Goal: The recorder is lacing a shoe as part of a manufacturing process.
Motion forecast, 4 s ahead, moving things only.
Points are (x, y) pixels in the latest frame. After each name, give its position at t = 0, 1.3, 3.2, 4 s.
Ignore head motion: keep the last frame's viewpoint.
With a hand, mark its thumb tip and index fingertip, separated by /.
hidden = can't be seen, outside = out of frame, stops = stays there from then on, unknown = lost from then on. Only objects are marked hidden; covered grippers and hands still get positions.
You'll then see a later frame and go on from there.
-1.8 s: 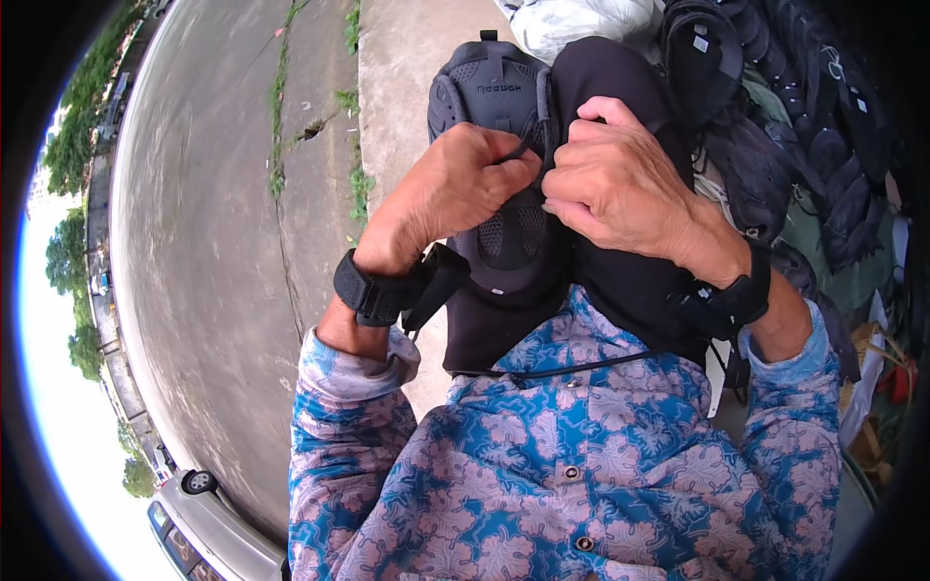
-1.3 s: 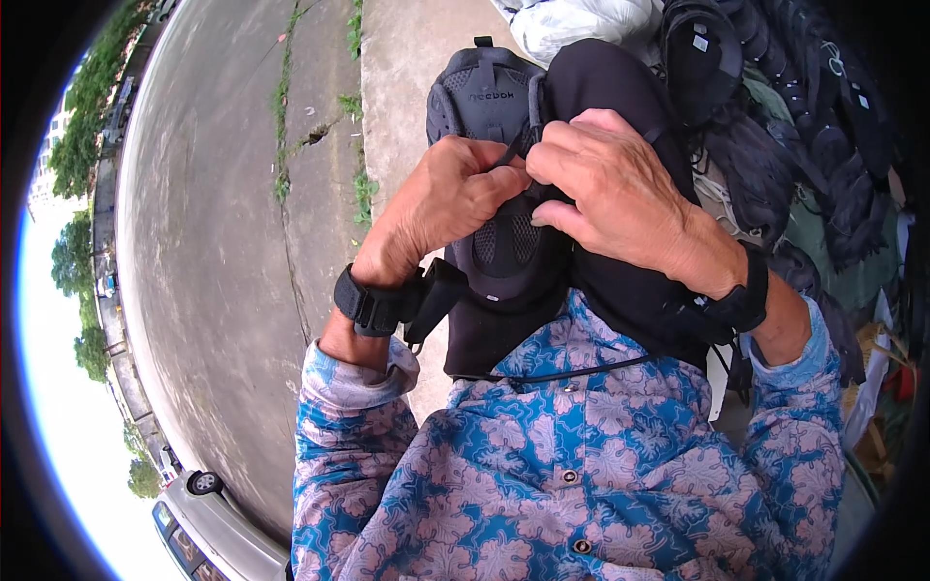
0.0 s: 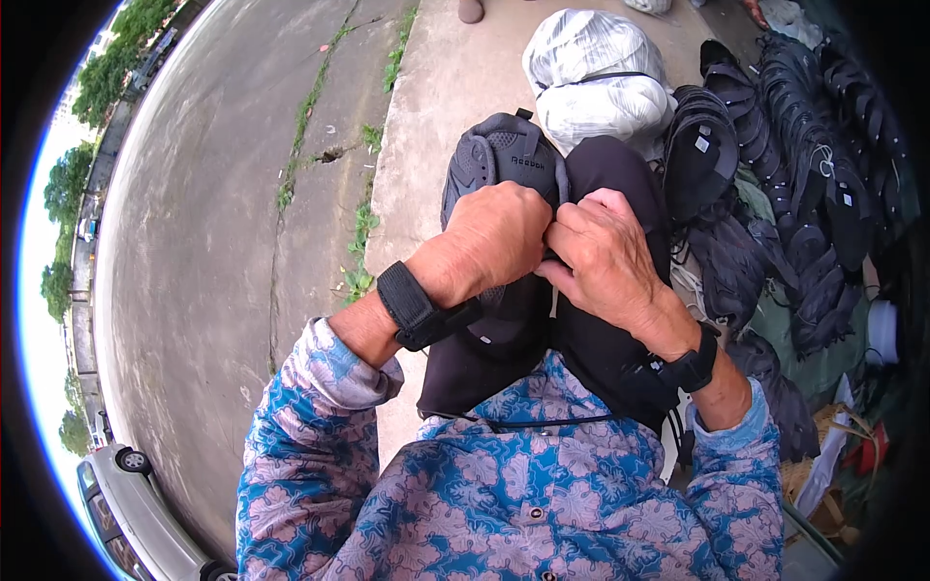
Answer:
dark gray Reebok shoe upper: (506, 174) (473, 152) (508, 227) (499, 226)
dark flat shoelace: (549, 232) (523, 141) (585, 216) (546, 203)
left hand: (528, 246)/(520, 241) (531, 155)/(538, 166) (491, 274)/(472, 245) (447, 245)/(445, 222)
right hand: (550, 265)/(555, 246) (530, 121)/(526, 125) unknown

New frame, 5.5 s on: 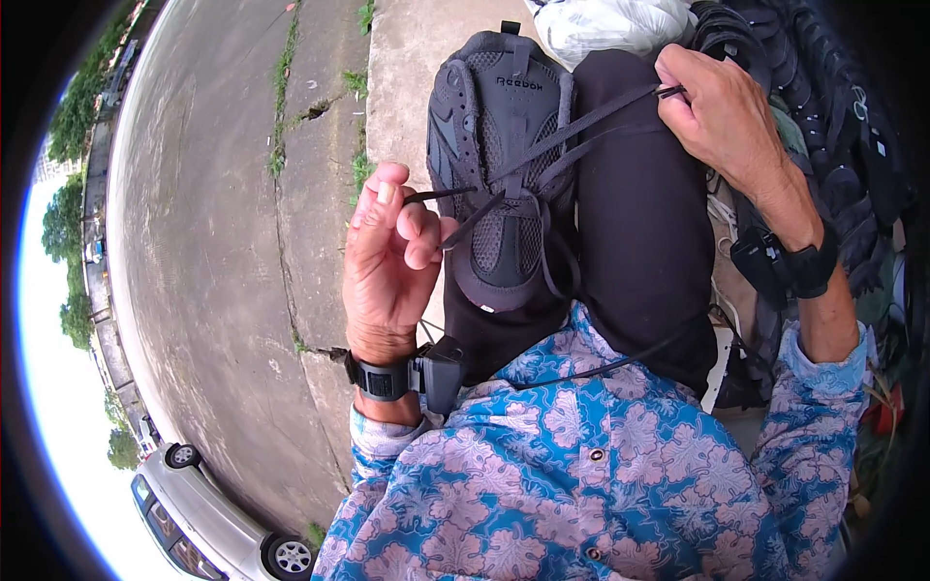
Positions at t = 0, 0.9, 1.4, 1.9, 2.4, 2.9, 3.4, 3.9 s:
dark gray Reebok shoe upper: (504, 167) (508, 171) (506, 174) (511, 182) (508, 171) (511, 162) (507, 147) (511, 144)
dark flat shoelace: (559, 141) (562, 146) (563, 145) (581, 149) (610, 131) (558, 151) (569, 150) (558, 204)
left hand: (367, 190)/(389, 167) (400, 189)/(429, 172) (412, 182)/(445, 189) (407, 197)/(449, 184) (450, 189)/(467, 180) (500, 198)/(496, 186) (530, 208)/(535, 190) (526, 201)/(527, 193)
right hand: (674, 87)/(674, 76) (705, 74)/(706, 61) (704, 79)/(705, 64) (752, 62)/(755, 48) (787, 48)/(793, 43) (617, 147)/(614, 133) (615, 140)/(618, 130) (569, 195)/(570, 181)

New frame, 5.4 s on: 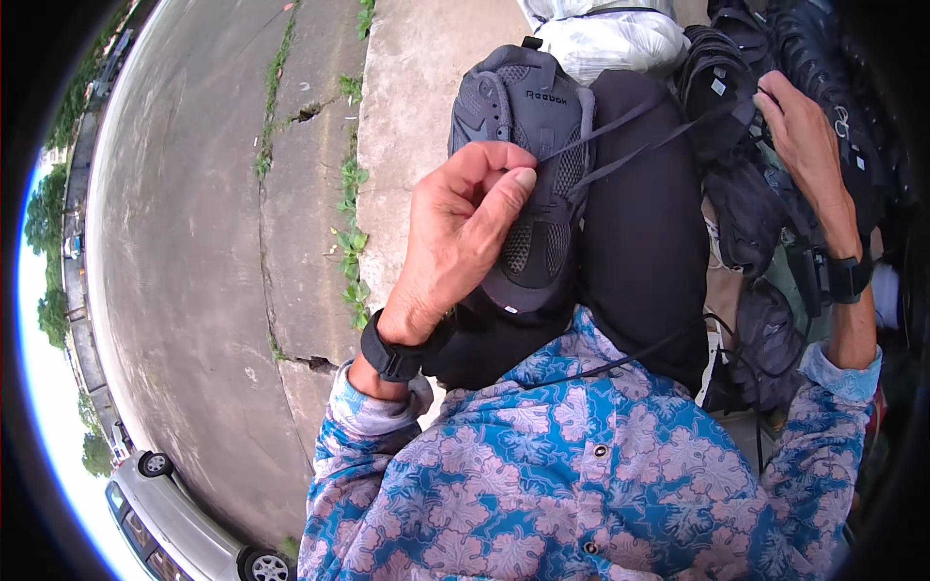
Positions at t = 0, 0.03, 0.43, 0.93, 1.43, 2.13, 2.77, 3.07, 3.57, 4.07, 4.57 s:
dark gray Reebok shoe upper: (538, 177) (535, 177) (517, 133) (515, 141) (531, 153) (543, 165) (532, 170) (510, 132) (515, 126) (525, 177) (533, 183)
dark flat shoelace: (589, 142) (589, 141) (579, 174) (557, 181) (561, 169) (585, 175) (566, 140) (554, 156) (549, 162) (592, 145) (457, 186)
left hand: (540, 184)/(540, 173) (525, 176)/(528, 171) (561, 183)/(559, 181) (542, 194)/(537, 188) (530, 195)/(532, 183) (558, 203)/(525, 187) (522, 172)/(525, 175) (540, 159)/(554, 177) (540, 165)/(540, 177) (526, 226)/(488, 201) (538, 244)/(513, 213)
right hand: (762, 93)/(768, 83) (749, 95)/(755, 85) (585, 183)/(598, 173) (563, 194)/(575, 183) (576, 206)/(573, 196) (601, 183)/(596, 167) (577, 143)/(571, 132) (567, 159)/(556, 145) (563, 172)/(558, 162) unknown

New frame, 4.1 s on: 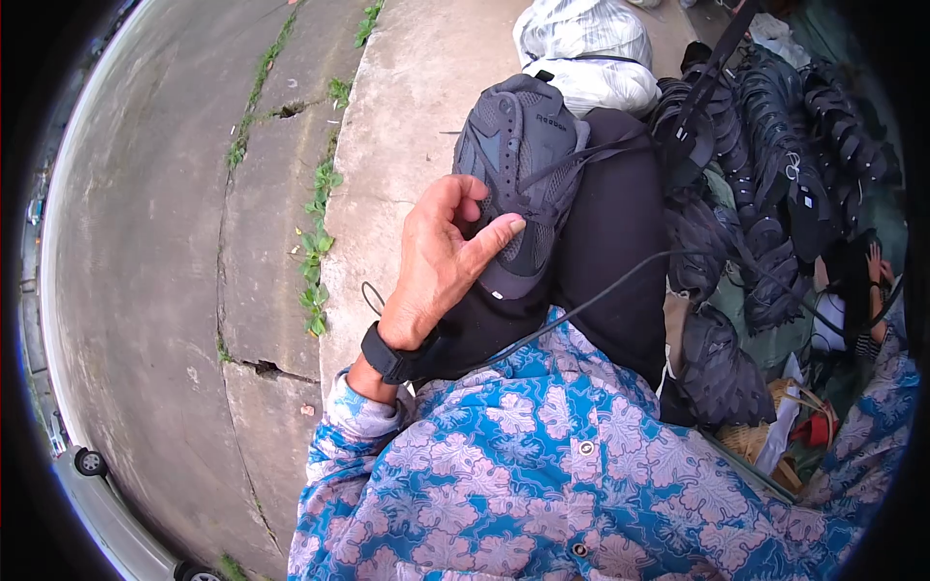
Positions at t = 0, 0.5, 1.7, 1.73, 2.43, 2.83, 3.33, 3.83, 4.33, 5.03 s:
dark gray Reebok shoe upper: (519, 183) (524, 189) (525, 192) (525, 190) (524, 159) (522, 162) (527, 162) (536, 189) (524, 184) (523, 186)
dark flat shoelace: (596, 153) (485, 169) (578, 225) (580, 231) (576, 156) (611, 214) (599, 208) (584, 202) (599, 153) (633, 107)
left hand: (515, 226)/(481, 202) (522, 244)/(503, 214) (502, 230)/(504, 224) (504, 230)/(506, 224) (535, 206)/(535, 198) (564, 221)/(564, 211) (537, 208)/(542, 197) (542, 224)/(543, 184) (538, 262)/(502, 172) (518, 229)/(506, 189)
right hand: outside outside outside outside outside outside/(725, 1) (735, 0)/(722, 6) outside unknown

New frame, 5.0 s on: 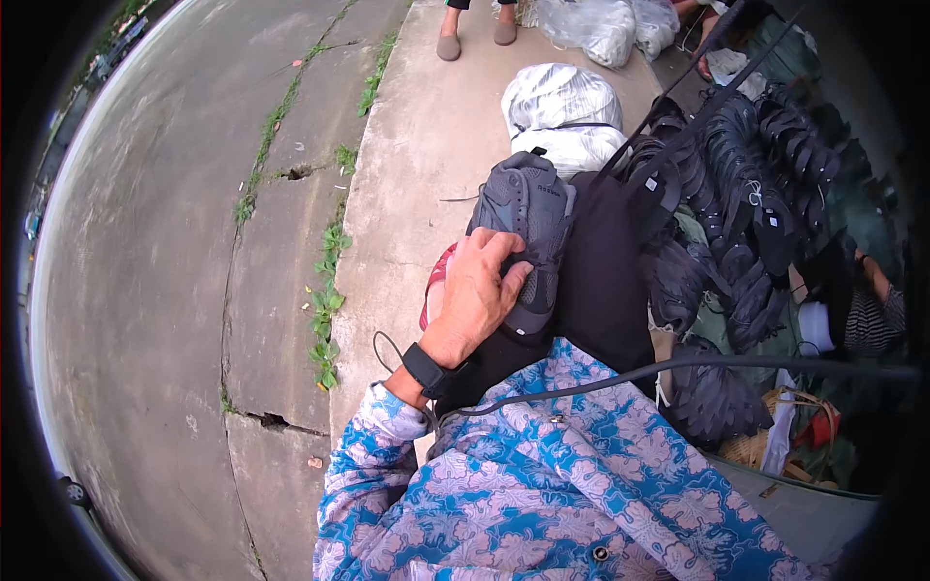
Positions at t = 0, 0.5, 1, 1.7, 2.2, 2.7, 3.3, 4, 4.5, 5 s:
dark gray Reebok shoe upper: (527, 237) (529, 224) (526, 218) (518, 227) (522, 241) (542, 209) (534, 220) (525, 233) stops
dark flat shoelace: (610, 167) (613, 184) (565, 182) (567, 204) (597, 195) (646, 127) hidden (623, 137) (645, 204) (499, 205)
left hand: (525, 272)/(515, 240) (523, 252)/(523, 242) (534, 257)/(537, 248) (556, 265)/(560, 257) (515, 272)/(499, 246) (528, 255)/(512, 230) (548, 144)/(545, 157) (605, 121)/(617, 152) (637, 199)/(624, 216) (463, 117)/(483, 124)
right hand: outside outside outside outside/(647, 7) outside unknown

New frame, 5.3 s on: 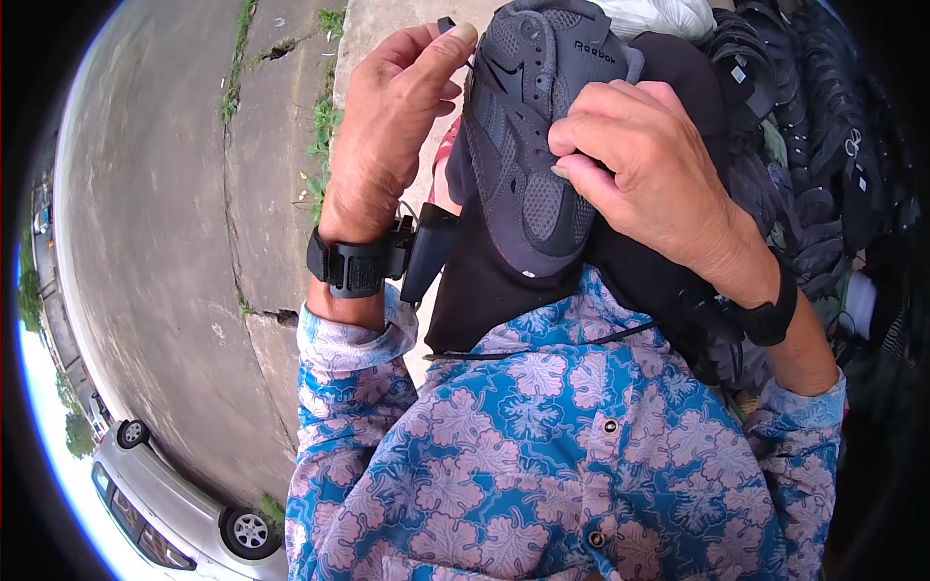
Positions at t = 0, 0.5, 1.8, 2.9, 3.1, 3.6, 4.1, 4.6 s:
dark gray Reebok shoe upper: (538, 138) (558, 127) (563, 138) (567, 140) (574, 137) (567, 123) stops
dark flat shoelace: (509, 123) (564, 149) (574, 171) (588, 174) (592, 174) (580, 172) (606, 172) (599, 172)
left hand: (453, 31)/(461, 34) (548, 155)/(546, 145) (534, 176)/(534, 158) (550, 165)/(541, 147) (555, 167)/(551, 152) (552, 181)/(559, 158) (571, 179)/(586, 161) (578, 168)/(582, 156)
right hand: (570, 159)/(575, 157) (587, 177)/(595, 166) (606, 169)/(622, 165) (637, 178)/(647, 173) (630, 182)/(645, 177) (603, 181)/(618, 178) (630, 176)/(645, 169) (613, 180)/(622, 171)

